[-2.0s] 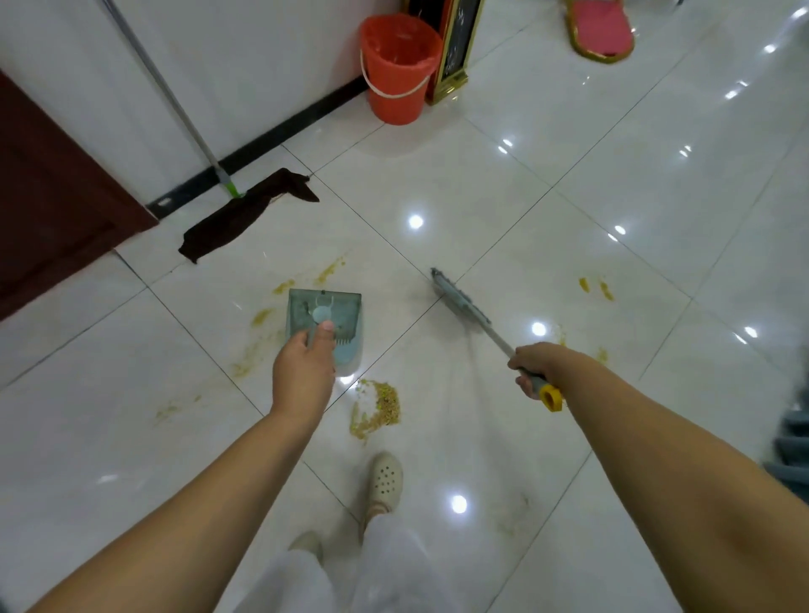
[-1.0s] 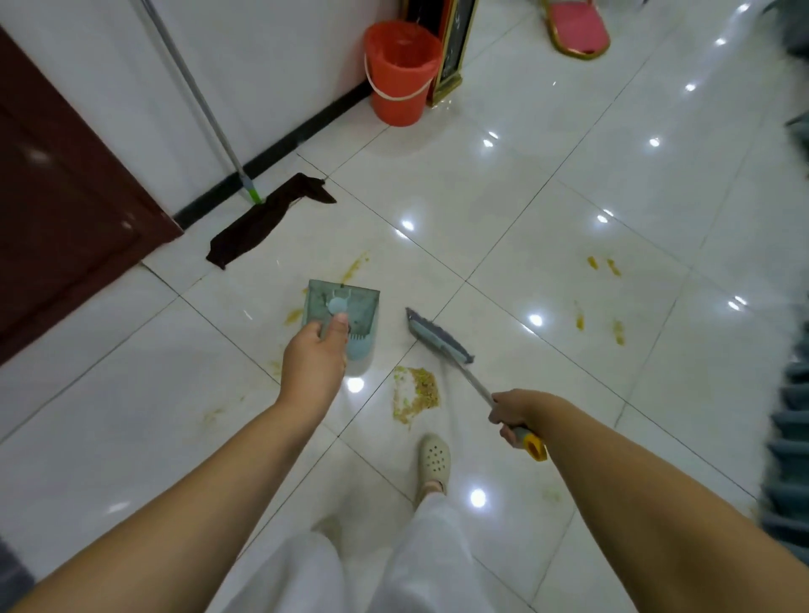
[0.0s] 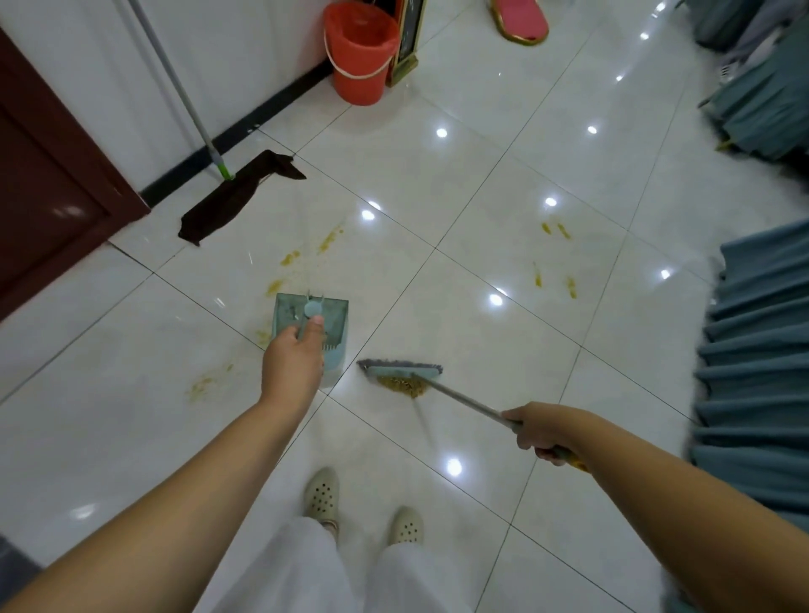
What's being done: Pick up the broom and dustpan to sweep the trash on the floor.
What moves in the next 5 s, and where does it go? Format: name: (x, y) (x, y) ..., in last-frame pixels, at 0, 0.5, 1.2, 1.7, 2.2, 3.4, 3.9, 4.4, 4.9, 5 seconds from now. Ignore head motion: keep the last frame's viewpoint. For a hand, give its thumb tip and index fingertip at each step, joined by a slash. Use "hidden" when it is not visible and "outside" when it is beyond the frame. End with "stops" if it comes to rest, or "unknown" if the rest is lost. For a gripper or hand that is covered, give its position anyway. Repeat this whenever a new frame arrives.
teal long-handled dustpan: (317, 319) (362, 360) (427, 469) (418, 499) (421, 493) (415, 502) (439, 518) (425, 529) (376, 598) (366, 606)
teal broom with yellow tip: (458, 397) (472, 410) (524, 456) (491, 451) (492, 438) (472, 447) (523, 463) (507, 492) (482, 561) (477, 551)
pile of yellow food scraps: (404, 384) (452, 413) (490, 447) (453, 452) (453, 445) (422, 482) (455, 510) (442, 523) (392, 604) outside
left hand: (312, 312)/(317, 345) (359, 353)/(359, 386) (402, 447)/(406, 480) (393, 484)/(390, 526) (391, 472)/(389, 515) (382, 506)/(378, 546) (398, 501)/(399, 547) (381, 517)/(378, 565) (346, 555)/(339, 607) (331, 569)/outside
right hand: (531, 440)/(505, 422) (547, 448)/(527, 423) (548, 496)/(541, 489) (515, 469)/(523, 473) (509, 468)/(511, 472) (520, 476)/(509, 467) (587, 493)/(573, 479) (541, 526)/(536, 520) (548, 596)/(530, 578) (542, 591)/(525, 570)

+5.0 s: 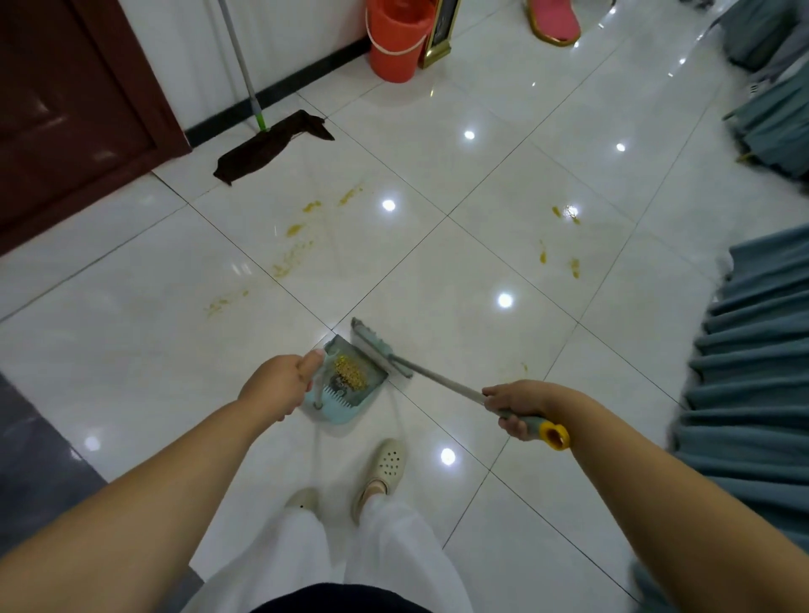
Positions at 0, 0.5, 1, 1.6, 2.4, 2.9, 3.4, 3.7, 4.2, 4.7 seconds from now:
teal long-handled dustpan: (344, 382) (324, 392) (323, 396) (312, 411) (281, 445) (252, 475) (260, 495) (271, 514) (270, 575) (230, 603)
teal broom with yellow tip: (442, 380) (470, 361) (405, 410) (442, 388) (381, 459) (426, 441) (426, 442) (382, 504) (406, 528) (354, 577)
pile of yellow food scraps: (350, 372) (332, 381) (334, 387) (322, 404) (290, 437) (256, 472) (268, 486) (278, 508) (277, 570) (237, 596)
left hand: (319, 347)/(306, 389) (291, 369)/(275, 409) (283, 359)/(268, 400) (274, 376)/(256, 418) (249, 391)/(233, 437) (207, 427)/(188, 478) (190, 477)/(171, 534) (212, 479)/(197, 535) (197, 537)/(184, 600) (149, 572)/outside
right hand: (493, 409)/(482, 401) (486, 381)/(490, 389) (436, 434)/(429, 431) (467, 419)/(464, 417) (427, 495)/(420, 473) (447, 472)/(450, 480) (437, 469)/(437, 476) (416, 548)/(411, 541) (459, 561)/(446, 535) (396, 612)/(391, 602)

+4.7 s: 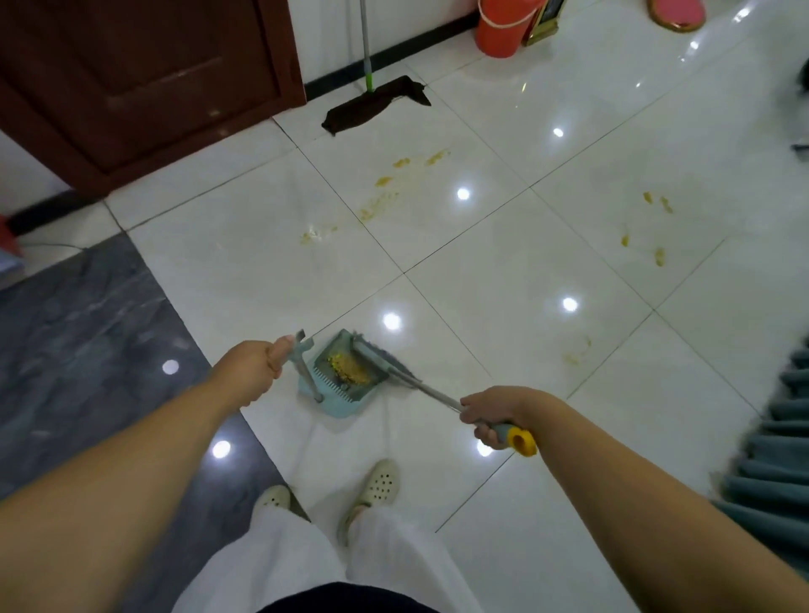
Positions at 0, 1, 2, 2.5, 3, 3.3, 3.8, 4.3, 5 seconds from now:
teal long-handled dustpan: (340, 377) (227, 422) (138, 458) (116, 466) (128, 384) (227, 281) (398, 151) (457, 35) outside
teal broom with yellow tip: (434, 393) (339, 446) (261, 457) (213, 441) (276, 375) (350, 300) (504, 165) (547, 56) outside
pile of yellow food scraps: (348, 368) (239, 416) (148, 451) (122, 460) (134, 377) (228, 272) (403, 144) (460, 30) outside
left hand: (289, 333)/(276, 377) (185, 378)/(159, 425) (93, 411)/(60, 458) (78, 412)/(51, 468) (75, 342)/(65, 397) (182, 268)/(166, 304) (355, 136)/(347, 174) (427, 21)/(417, 52) outside
right hand: (467, 422)/(461, 421) (381, 479)/(380, 461) (291, 491)/(293, 494) (246, 479)/(250, 482) (292, 412)/(299, 417) (368, 339)/(368, 342) (519, 192)/(524, 191) (566, 71)/(572, 71) outside

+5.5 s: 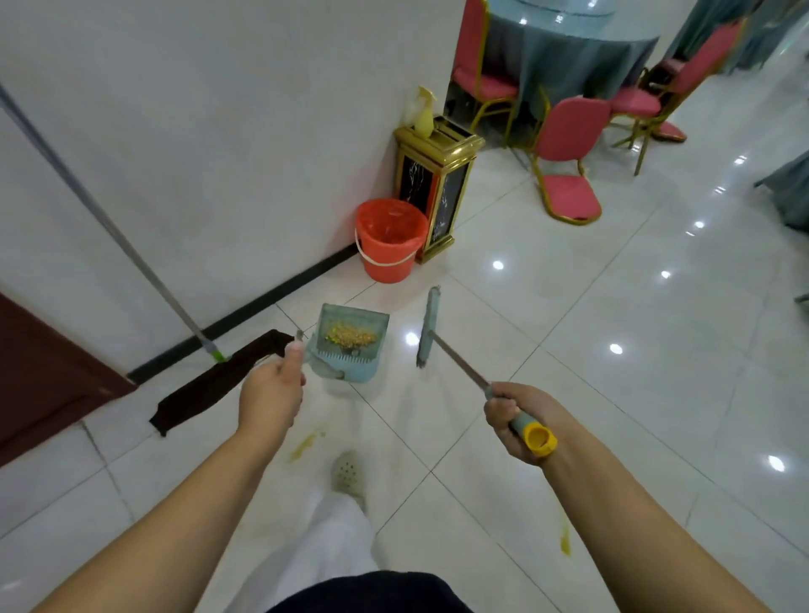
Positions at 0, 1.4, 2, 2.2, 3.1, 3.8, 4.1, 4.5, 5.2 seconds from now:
teal long-handled dustpan: (348, 344) (390, 198) (396, 204) (393, 197) (385, 194) (395, 200) (393, 200) (390, 211) (439, 255)
teal broom with yellow tip: (466, 367) (502, 200) (520, 213) (521, 211) (499, 203) (492, 200) (492, 194) (485, 172) (494, 187)
pile of yellow food scraps: (350, 335) (449, 123) (474, 147) (466, 151) hidden hidden hidden hidden hidden
left hand: (291, 338)/(303, 381) (454, 119)/(428, 132) (476, 182)/(458, 178) (459, 189)/(443, 184) (416, 189)/(401, 185) (430, 188)/(413, 177) (437, 146)/(410, 150) (399, 73)/(384, 104) (449, 117)/(441, 140)
right hand: (488, 388)/(495, 392) (539, 164)/(538, 165) (565, 172)/(570, 172) (565, 173)/(571, 170) (529, 163)/(528, 165) (521, 162)/(521, 163) (523, 151)/(520, 155) (510, 128)/(510, 128) (512, 140)/(509, 137)

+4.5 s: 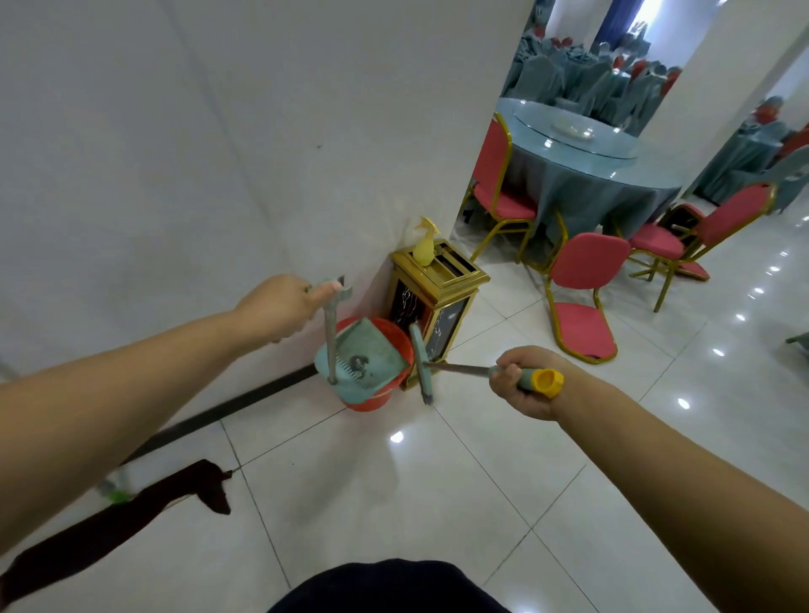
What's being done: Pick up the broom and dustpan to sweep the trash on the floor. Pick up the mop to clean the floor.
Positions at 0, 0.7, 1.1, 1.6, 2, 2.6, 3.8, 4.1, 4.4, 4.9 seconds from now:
teal long-handled dustpan: (358, 361) (428, 377) (487, 357) (483, 335) (480, 328) (479, 332) (432, 439) stops
teal broom with yellow tip: (468, 369) (482, 376) (500, 362) stops
left hand: (338, 280)/(308, 318) (415, 321)/(400, 353) (480, 322)/(478, 347) (503, 334)/(506, 349) (502, 332)/(505, 345) (516, 329)/(515, 355) (487, 329)/(491, 342) (432, 328)/(434, 338) (355, 332)/(364, 338) (110, 369)/(127, 361)
right hand: (496, 367)/(495, 368) (502, 357)/(499, 355) (539, 332)/(537, 333) (536, 309)/(534, 310) (530, 302)/(531, 303) (528, 305)/(530, 311) (533, 275)/(526, 283) (488, 260)/(485, 271) (402, 263)/(404, 278) (195, 291)/(186, 300)

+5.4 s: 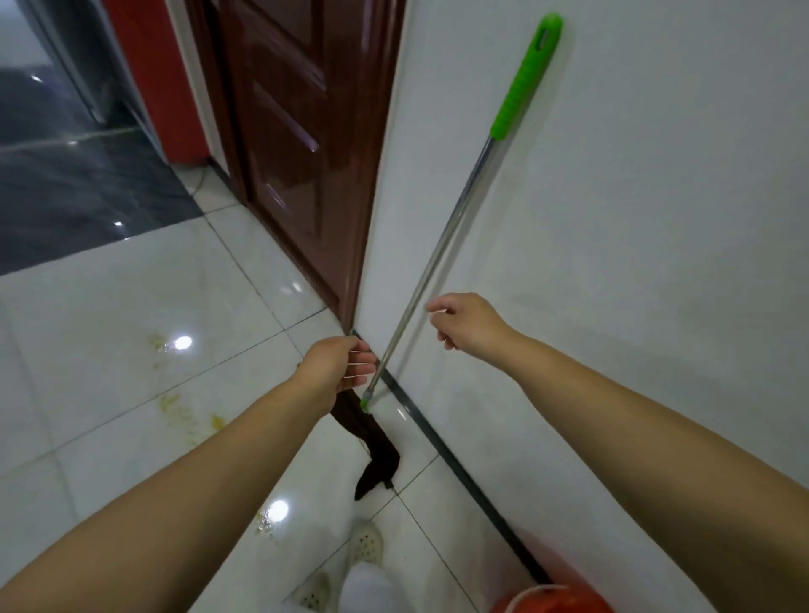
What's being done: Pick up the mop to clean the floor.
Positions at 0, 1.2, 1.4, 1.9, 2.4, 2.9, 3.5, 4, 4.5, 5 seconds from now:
flat mop with green grip and brown cloth: (432, 263) (403, 285) (373, 314) (309, 436) outside outside outside outside outside outside
left hand: (355, 344)/(370, 352) (251, 370)/(270, 373) (191, 413)/(208, 421) (130, 572)/(143, 588) outside outside outside outside outside outside
right hand: (435, 314)/(425, 308) (430, 261)/(426, 267) (417, 280)/(407, 292) (355, 400)/(372, 397) outside outside outside unknown

